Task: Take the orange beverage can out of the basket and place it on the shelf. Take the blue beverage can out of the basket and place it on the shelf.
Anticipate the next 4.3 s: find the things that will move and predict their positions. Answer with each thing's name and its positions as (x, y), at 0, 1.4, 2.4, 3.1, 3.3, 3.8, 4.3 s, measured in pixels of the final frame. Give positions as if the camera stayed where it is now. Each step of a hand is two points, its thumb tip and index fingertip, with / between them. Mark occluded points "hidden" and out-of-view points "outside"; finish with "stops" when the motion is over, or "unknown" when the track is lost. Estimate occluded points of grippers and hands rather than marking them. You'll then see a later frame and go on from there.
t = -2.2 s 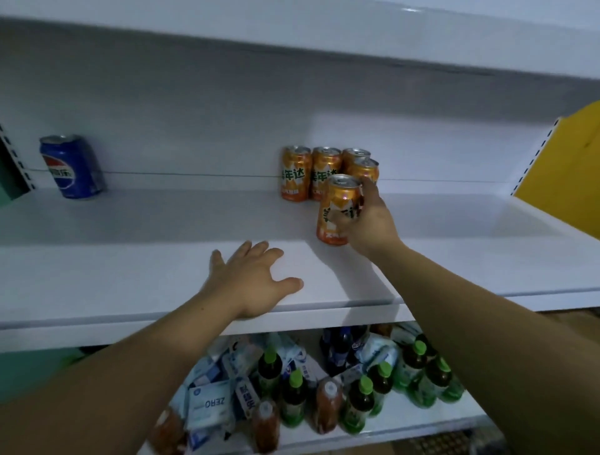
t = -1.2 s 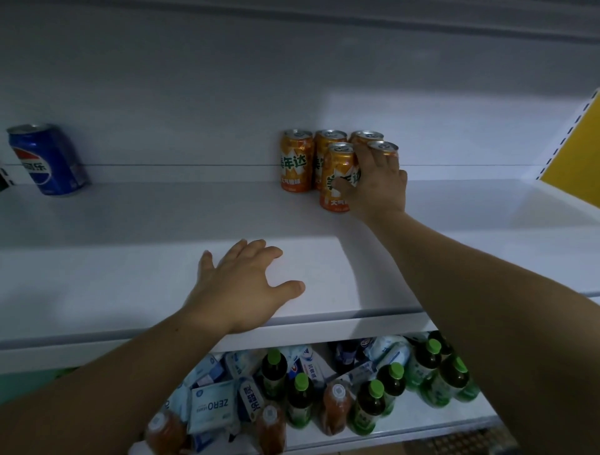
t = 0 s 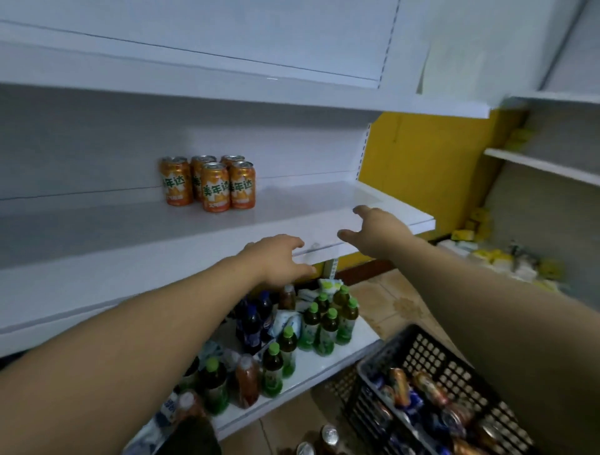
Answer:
blue Pepsi can: hidden outside (467, 426) (481, 311) (446, 256) (204, 241) outside
left hand: (318, 267)/(302, 239) outside/(437, 436) (458, 424)/(444, 409) (466, 315)/(467, 301) (431, 299)/(420, 267) (197, 308)/(183, 259) outside
right hand: (336, 228)/(356, 204) (458, 451)/outside (474, 419)/(484, 428) (472, 305)/(476, 300) (440, 248)/(445, 240) (201, 231)/(214, 202) outside/(1, 225)

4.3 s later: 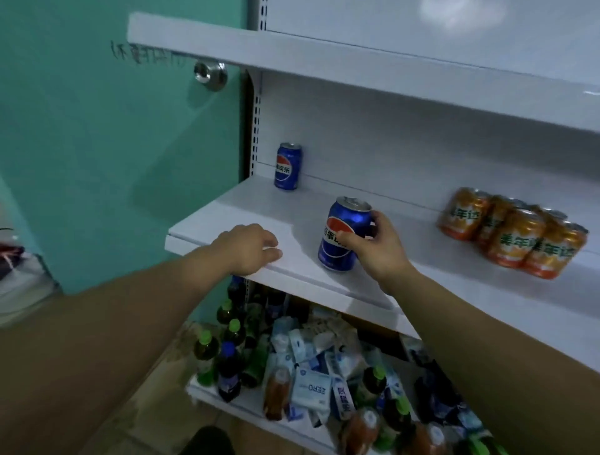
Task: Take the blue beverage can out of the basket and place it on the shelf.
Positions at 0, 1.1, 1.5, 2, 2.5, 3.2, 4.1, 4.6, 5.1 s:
blue Pepsi can: (344, 234) (309, 173) stops
left hand: (283, 250)/(277, 240) (282, 235)/(270, 213) (281, 233)/(269, 215) (494, 331)/(474, 275) unknown
right hand: (337, 232)/(356, 210) (305, 176)/(316, 168) (306, 187)/(327, 176) (525, 281)/(537, 261) unknown

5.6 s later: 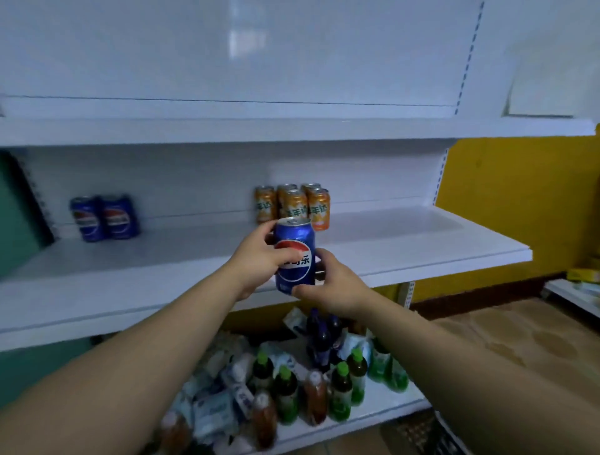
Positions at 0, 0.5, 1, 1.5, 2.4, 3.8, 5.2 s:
blue Pepsi can: (294, 255) (167, 265) (155, 242) (144, 225) (141, 216) hidden hidden
left hand: (302, 255)/(292, 224) (169, 263)/(156, 236) (163, 247)/(145, 217) (142, 226)/(117, 203) (136, 220)/(116, 198) (519, 416)/(507, 367) outside
right hand: (290, 287)/(306, 248) (176, 303)/(198, 274) (170, 296)/(186, 266) (168, 292)/(185, 264) (171, 295)/(186, 264) (561, 360)/(586, 346) outside

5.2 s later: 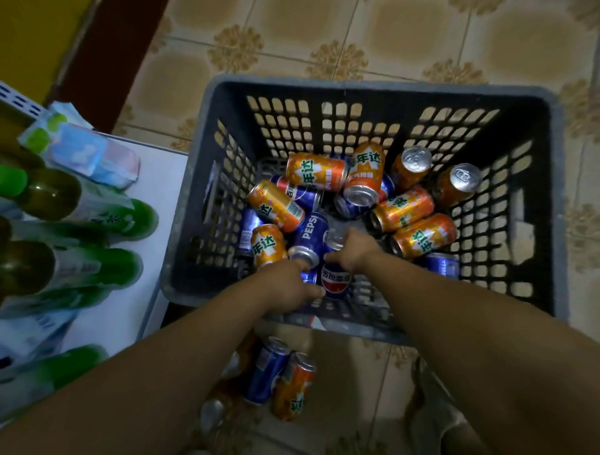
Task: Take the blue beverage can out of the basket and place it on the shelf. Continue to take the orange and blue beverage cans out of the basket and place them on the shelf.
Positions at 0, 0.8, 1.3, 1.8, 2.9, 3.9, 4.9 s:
blue Pepsi can: (336, 267) (287, 155) hidden hidden hidden hidden hidden
left hand: (325, 288)/(310, 261) (267, 294)/(209, 150) unknown

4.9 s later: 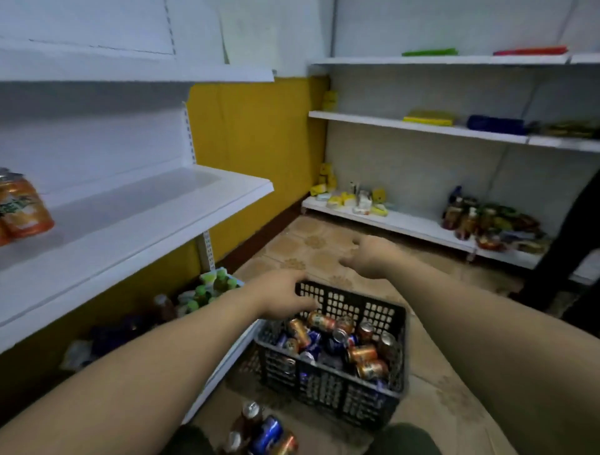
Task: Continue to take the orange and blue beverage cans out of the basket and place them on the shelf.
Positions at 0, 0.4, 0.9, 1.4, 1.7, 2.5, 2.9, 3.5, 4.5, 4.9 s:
orange Mirinda can: (372, 370) (372, 370) (372, 370) (370, 371) (364, 361) (310, 259) (170, 235) outside outside outside
left hand: (323, 301)/(310, 274) (373, 343)/(365, 330) (358, 362)/(350, 350) (346, 378)/(344, 367) (348, 377)/(344, 367) (313, 282)/(307, 265) (190, 281)/(180, 251) outside outside outside
right hand: (336, 257)/(352, 240) (405, 314)/(415, 309) (372, 348)/(378, 346) (367, 375)/(362, 360) (361, 369)/(362, 354) (311, 251)/(320, 246) (157, 224)/(175, 197) outside outside outside

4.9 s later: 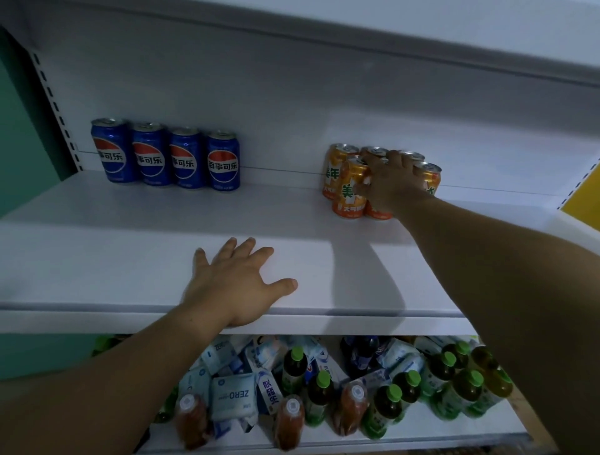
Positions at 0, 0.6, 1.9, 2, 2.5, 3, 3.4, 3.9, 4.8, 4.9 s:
blue Pepsi can: outside outside outside outside outside outside outside outside (222, 257) (208, 247)
left hand: (294, 277)/(271, 240) (293, 278)/(267, 244) outside outside outside outside outside outside (238, 267)/(221, 219) (221, 259)/(205, 210)
right hand: (354, 184)/(368, 150) (383, 226)/(405, 187) outside outside outside outside outside outside (256, 311)/(286, 257) (239, 300)/(269, 254)

